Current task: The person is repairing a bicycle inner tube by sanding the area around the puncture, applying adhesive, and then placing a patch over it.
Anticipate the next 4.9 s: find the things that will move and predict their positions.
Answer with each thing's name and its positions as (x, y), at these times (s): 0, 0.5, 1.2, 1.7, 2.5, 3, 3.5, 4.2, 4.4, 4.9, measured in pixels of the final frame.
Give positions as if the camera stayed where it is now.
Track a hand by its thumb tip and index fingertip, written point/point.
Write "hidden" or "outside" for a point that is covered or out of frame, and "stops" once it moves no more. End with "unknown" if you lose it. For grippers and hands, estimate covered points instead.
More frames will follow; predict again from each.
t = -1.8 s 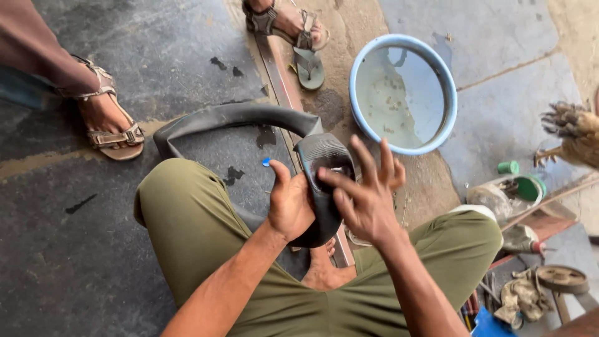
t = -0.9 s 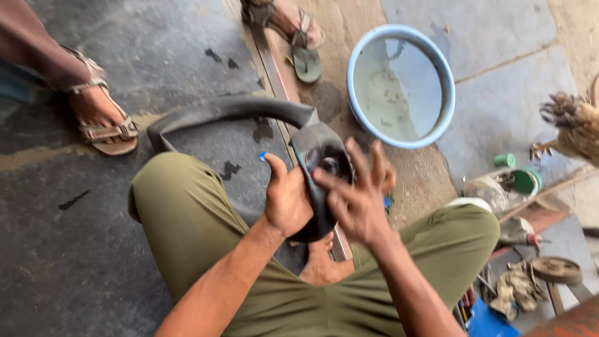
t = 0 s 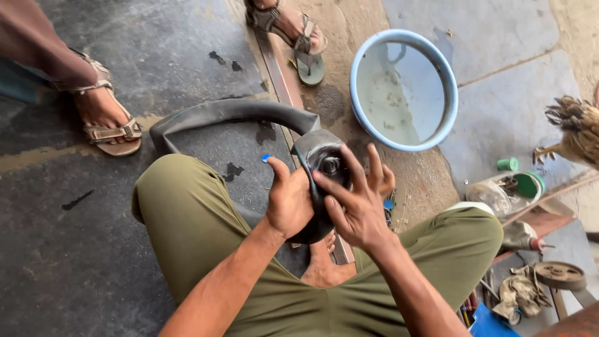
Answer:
left hand: (266, 157)/(341, 155) (276, 167)/(344, 160) (269, 166)/(336, 157) (273, 169)/(337, 159) (269, 169)/(331, 157) (263, 172)/(327, 161) (269, 166)/(335, 162) (250, 159)/(332, 159) (249, 159)/(332, 159) (259, 166)/(334, 160)
right hand: (335, 191)/(324, 173) (339, 183)/(330, 163) (335, 183)/(328, 163) (327, 189)/(320, 168) (335, 179)/(330, 157) (339, 192)/(328, 175) (324, 200)/(314, 180) (329, 207)/(318, 191) (335, 199)/(329, 179) (326, 200)/(325, 170)

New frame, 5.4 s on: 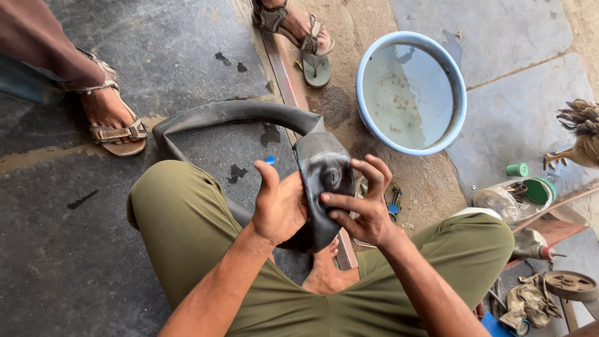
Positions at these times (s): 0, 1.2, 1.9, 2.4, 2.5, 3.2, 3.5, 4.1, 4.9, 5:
black rubber inner tube: (321, 152) (333, 146) (329, 146) (325, 144) (326, 144) (309, 160) (299, 147) (324, 175) (321, 174) (326, 173)
yellow and red glue tube: (386, 235) (386, 235) (386, 235) (386, 235) (386, 235) (386, 235) (386, 235) (379, 243) (371, 253) (364, 214)
left hand: (248, 161)/(336, 166) (261, 190)/(340, 163) (269, 192)/(329, 164) (339, 230)/(338, 177) (335, 226)/(336, 176) (266, 156)/(314, 156) (228, 156)/(274, 135) (277, 191)/(313, 155) (282, 188)/(330, 184) (299, 192)/(331, 201)
right hand: (327, 213)/(324, 199) (331, 197)/(330, 186) (330, 188)/(337, 182) (336, 186)/(342, 176) (335, 186)/(340, 177) (362, 177)/(364, 174) (384, 209)/(384, 208) (360, 229)/(363, 227) (368, 227)/(365, 222) (375, 192)/(375, 185)

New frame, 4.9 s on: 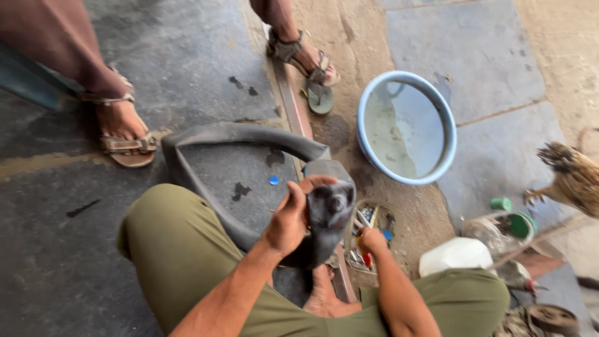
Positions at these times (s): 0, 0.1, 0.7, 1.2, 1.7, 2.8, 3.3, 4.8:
black rubber inner tube: (327, 173) (332, 173) (337, 168) (336, 165) (338, 165) (350, 176) (346, 171) (347, 184)
yellow and red glue tube: (366, 256) (364, 212) (429, 202) (429, 222) (413, 218) (425, 189) (420, 218) (385, 224)
left hand: (291, 182)/(334, 184) (306, 188)/(334, 200) (357, 219)/(359, 199) (354, 213)/(348, 206) (350, 206)/(343, 201) (350, 233)/(344, 224) (345, 213)/(351, 202) (305, 183)/(361, 196)
right hand: (360, 240)/(358, 235) (370, 204)/(370, 197) (380, 197)/(373, 184) (371, 208)/(365, 202) (374, 208)/(367, 203) (390, 193)/(419, 171) (391, 218)/(405, 206) (422, 232)/(399, 210)

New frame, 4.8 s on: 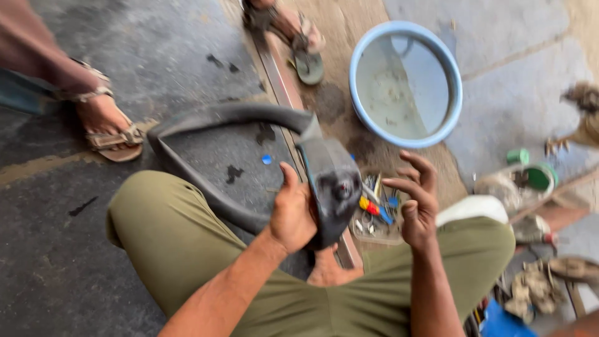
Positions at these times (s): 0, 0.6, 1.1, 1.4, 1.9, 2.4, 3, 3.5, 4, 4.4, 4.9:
left hand: (281, 162)/(344, 170) (285, 168)/(349, 179) (285, 167)/(350, 180) (283, 166)/(353, 179) (277, 165)/(345, 172) (278, 167)/(346, 173) (277, 169)/(343, 170) (276, 169)/(338, 170) (277, 170)/(338, 172) (272, 168)/(334, 170) (271, 165)/(326, 164)
right hand: (408, 202)/(386, 180) (374, 216)/(354, 192) (362, 215)/(348, 200) (357, 212)/(343, 196) (351, 207)/(340, 192) (354, 205)/(342, 191) (348, 207)/(336, 192) (341, 206)/(331, 192) (338, 203)/(330, 185) (353, 212)/(345, 202) (321, 249)/(323, 233)

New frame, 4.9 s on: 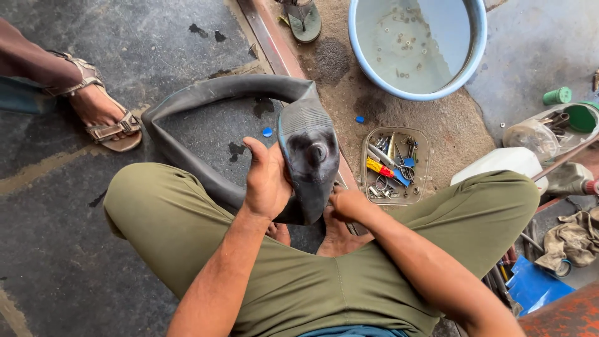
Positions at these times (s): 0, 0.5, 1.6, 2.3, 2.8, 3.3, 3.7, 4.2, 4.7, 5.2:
black rubber inner tube: (305, 122) (293, 122) (231, 105) (236, 98) (238, 101) (240, 102) (176, 91) (222, 104) (266, 111) (263, 104)
small crumpled olive-grey rag: hidden hidden hidden (325, 187) (325, 187) (327, 194) (350, 130) (261, 153) stops
small black tire patch: hidden hidden hidden hidden hidden hidden (317, 186) (313, 184) (324, 168) (322, 157)
left hand: (243, 139)/(311, 130) (228, 138)/(297, 126) (139, 123)/(230, 101) (141, 121)/(235, 100) (144, 122)/(239, 101) (145, 123)/(237, 103) (69, 142)/(170, 98) (141, 121)/(222, 100) (213, 121)/(270, 105) (244, 151)/(270, 111)
right hand: (330, 214)/(331, 199) (328, 194)/(332, 196) (301, 186)/(287, 174) (291, 161)/(285, 157) (311, 144)/(307, 140) (320, 191)/(324, 166) (364, 134)/(360, 124) (319, 178)/(315, 176) (324, 176)/(326, 169) (341, 139)/(315, 121)

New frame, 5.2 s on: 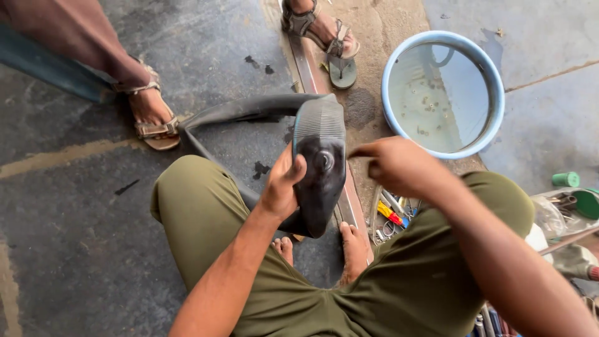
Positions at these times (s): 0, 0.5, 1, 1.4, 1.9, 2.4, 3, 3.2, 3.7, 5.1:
black rubber inner tube: (319, 126) (338, 98) (318, 117) (324, 115) (313, 113) (307, 114) (315, 110) (314, 109) (323, 126) (331, 133)
small black tire patch: (346, 187) (352, 169) (361, 144) (361, 153) hidden hidden hidden (350, 136) (342, 162) (340, 173)
left hand: (299, 160)/(318, 134) (336, 162)/(324, 141) (336, 164)/(332, 147) (343, 167)/(339, 144) (299, 136)/(313, 128) (297, 138)/(310, 124) (287, 130)/(309, 128) (264, 134)/(296, 121) (335, 170)/(338, 157) (335, 173)/(340, 167)
right hand: (372, 170)/(351, 151) (362, 132)/(360, 122) (367, 144)/(347, 142) (354, 126)/(350, 143) (344, 128)/(341, 142) (341, 121)/(342, 132) (338, 115)/(333, 126) (353, 112)/(341, 127) (352, 160)/(352, 146) (347, 167)/(347, 165)

